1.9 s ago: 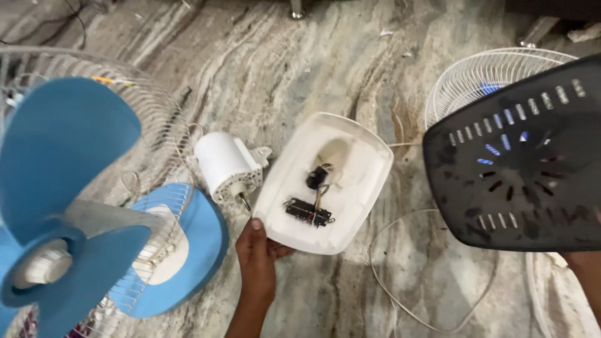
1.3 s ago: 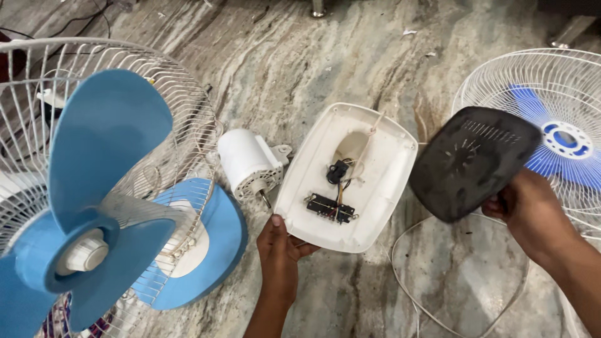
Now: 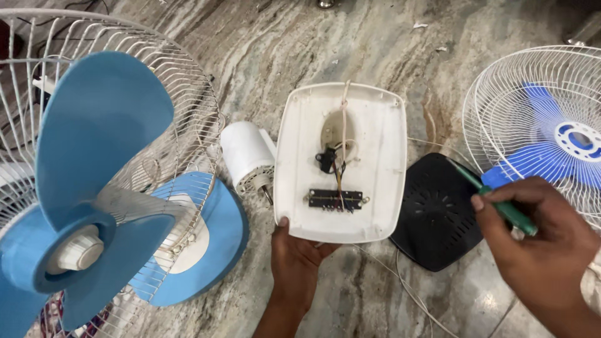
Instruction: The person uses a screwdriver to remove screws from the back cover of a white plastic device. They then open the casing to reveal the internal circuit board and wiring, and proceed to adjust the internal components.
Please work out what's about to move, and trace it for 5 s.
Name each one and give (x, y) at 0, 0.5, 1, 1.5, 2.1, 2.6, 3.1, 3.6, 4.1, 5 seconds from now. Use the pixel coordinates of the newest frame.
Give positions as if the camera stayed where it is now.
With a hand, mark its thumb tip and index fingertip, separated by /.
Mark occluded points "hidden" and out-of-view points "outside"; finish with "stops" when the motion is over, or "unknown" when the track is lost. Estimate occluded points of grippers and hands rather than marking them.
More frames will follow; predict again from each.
white plastic fan base housing: (341, 163) (347, 168) (343, 174) (364, 178) (347, 159) (398, 178) (371, 161) (373, 159) (374, 156) (377, 155)
green screwdriver: (490, 195) (444, 227) (426, 231) (425, 231) (454, 207) (512, 191) (434, 215) (425, 218) (427, 217) (431, 216)
left hand: (283, 217)/(310, 199) (292, 223)/(319, 205) (269, 217)/(305, 201) (328, 231)/(316, 202) (332, 214)/(310, 186) (395, 234)/(363, 190) (367, 214)/(350, 193) (365, 213)/(351, 195) (368, 212)/(354, 195) (370, 213)/(356, 197)
right hand: (478, 200)/(489, 192) (442, 230)/(441, 224) (424, 240)/(424, 222) (422, 240)/(420, 222) (454, 219)/(457, 204) (527, 182)/(510, 181) (442, 221)/(436, 205) (430, 229)/(429, 207) (433, 224)/(429, 206) (439, 219)/(435, 208)

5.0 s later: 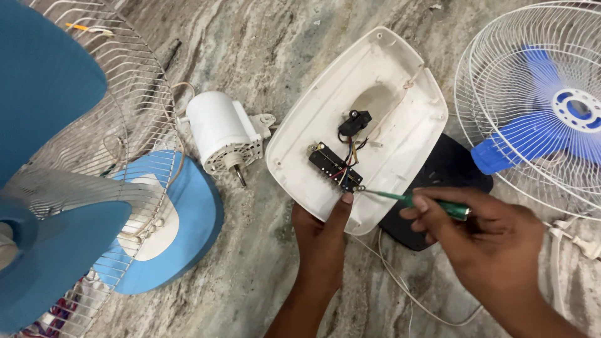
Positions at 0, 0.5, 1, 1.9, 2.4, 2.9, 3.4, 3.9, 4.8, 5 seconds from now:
white plastic fan base housing: (357, 131) (358, 133) (360, 133) (356, 131) (358, 132) (362, 132) (372, 141) stops
green screwdriver: (416, 201) (414, 203) (412, 202) (414, 209) (412, 206) (410, 214) (411, 212) (386, 201) (386, 201) (395, 207)
left hand: (349, 198)/(335, 180) (351, 199)/(335, 181) (350, 197)/(337, 179) (349, 196)/(334, 179) (349, 196)/(335, 180) (352, 196)/(341, 180) (359, 199)/(347, 181) (358, 198)/(346, 180) (355, 197)/(345, 182) (356, 198)/(346, 186)
right hand: (426, 204)/(422, 191) (420, 208)/(415, 192) (418, 206)/(414, 191) (418, 219)/(414, 195) (417, 212)/(412, 195) (403, 220)/(398, 205) (400, 215)/(391, 207) (419, 225)/(394, 197) (406, 222)/(393, 198) (397, 222)/(392, 199)

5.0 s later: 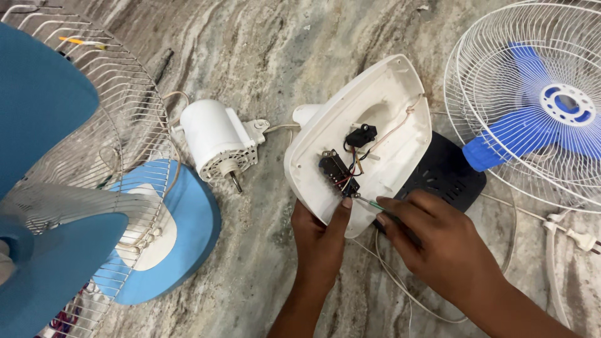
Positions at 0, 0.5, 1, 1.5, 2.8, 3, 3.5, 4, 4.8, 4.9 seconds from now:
green screwdriver: (385, 210) (396, 216) (383, 213) (391, 229) (391, 219) (377, 211) (388, 215) (374, 209) (414, 190) (397, 200)
small metal screw: (358, 195) (358, 195) (358, 195) hidden (360, 202) (360, 202) (361, 200) (358, 201) (376, 206) (376, 206)
right hand: (387, 225)/(381, 202) (394, 226)/(381, 204) (389, 219)/(389, 226) (379, 234)/(367, 212) (391, 225)/(384, 208) (396, 225)/(382, 211) (388, 219)/(383, 215) (383, 222)/(383, 215) (397, 206)/(397, 194) (383, 215)/(387, 203)

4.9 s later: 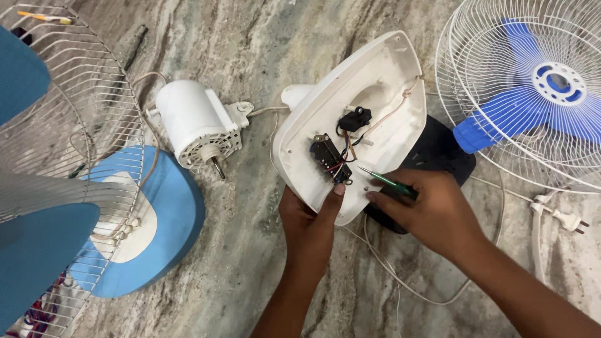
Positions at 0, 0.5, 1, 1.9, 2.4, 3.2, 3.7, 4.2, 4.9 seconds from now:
white plastic fan base housing: (351, 127) (362, 138) (360, 138) (345, 132) (342, 136) (355, 144) stops
green screwdriver: (388, 182) (376, 184) (442, 153) outside (594, 219) (392, 175) (386, 177) (375, 171) (374, 177)
left hand: (340, 187)/(326, 167) (348, 194)/(332, 169) (343, 190)/(327, 170) (335, 186)/(311, 158) (298, 175)/(295, 149) (309, 173)/(302, 150) (321, 176)/(309, 154) (317, 177)/(306, 157) (307, 178)/(300, 159)
right hand: (373, 198)/(377, 185) (367, 197)/(375, 188) (430, 172)/(437, 166) outside unknown

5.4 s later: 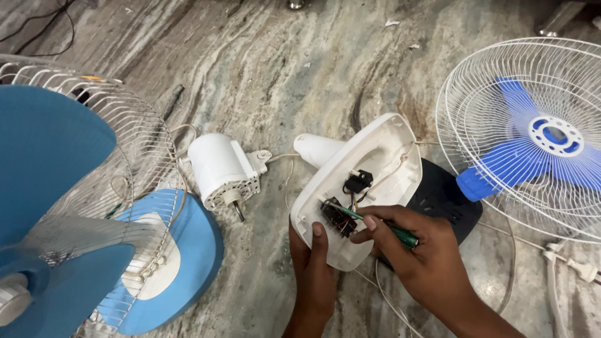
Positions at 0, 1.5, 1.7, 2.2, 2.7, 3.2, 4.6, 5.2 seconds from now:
white plastic fan base housing: (357, 188) (363, 195) (363, 196) (367, 199) (365, 197) (366, 198) (363, 196) (358, 194)
green screwdriver: (376, 223) (365, 220) (360, 215) (358, 225) (367, 222) (357, 218) (376, 223) (365, 219)
left hand: (315, 222)/(312, 203) (331, 224)/(329, 208) (330, 224)/(329, 208) (333, 225)/(332, 209) (333, 223)/(332, 213) (333, 224)/(333, 212) (324, 221)/(326, 205) (315, 220)/(320, 205)
right hand: (372, 222)/(360, 212) (369, 229)/(365, 216) (375, 237)/(365, 214) (366, 245)/(359, 214) (377, 236)/(365, 214) (374, 242)/(364, 216) (377, 236)/(365, 214) (372, 237)/(357, 210)

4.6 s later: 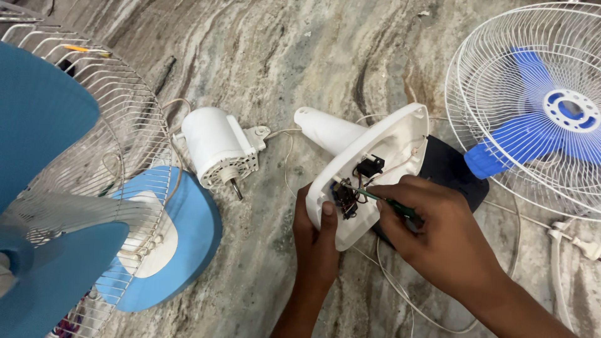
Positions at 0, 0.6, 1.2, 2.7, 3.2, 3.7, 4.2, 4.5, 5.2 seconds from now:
white plastic fan base housing: (368, 174) (364, 171) (364, 172) (378, 170) (368, 169) (339, 159) (340, 163) (343, 168) (323, 171)
green screwdriver: (383, 201) (371, 197) (377, 200) (389, 186) (397, 182) (541, 119) outside outside (462, 181)
left hand: (328, 199)/(329, 183) (319, 198)/(323, 183) (318, 198)/(323, 182) (355, 214)/(342, 187) (334, 208)/(324, 185) (293, 199)/(287, 180) (299, 197)/(293, 171) (294, 202)/(295, 175) (277, 219)/(305, 197)
right hand: (383, 214)/(372, 191) (379, 215)/(364, 187) (377, 214)/(365, 191) (366, 200)/(364, 182) (372, 193)/(375, 186) (499, 137)/(500, 133) outside outside (496, 207)/(473, 188)

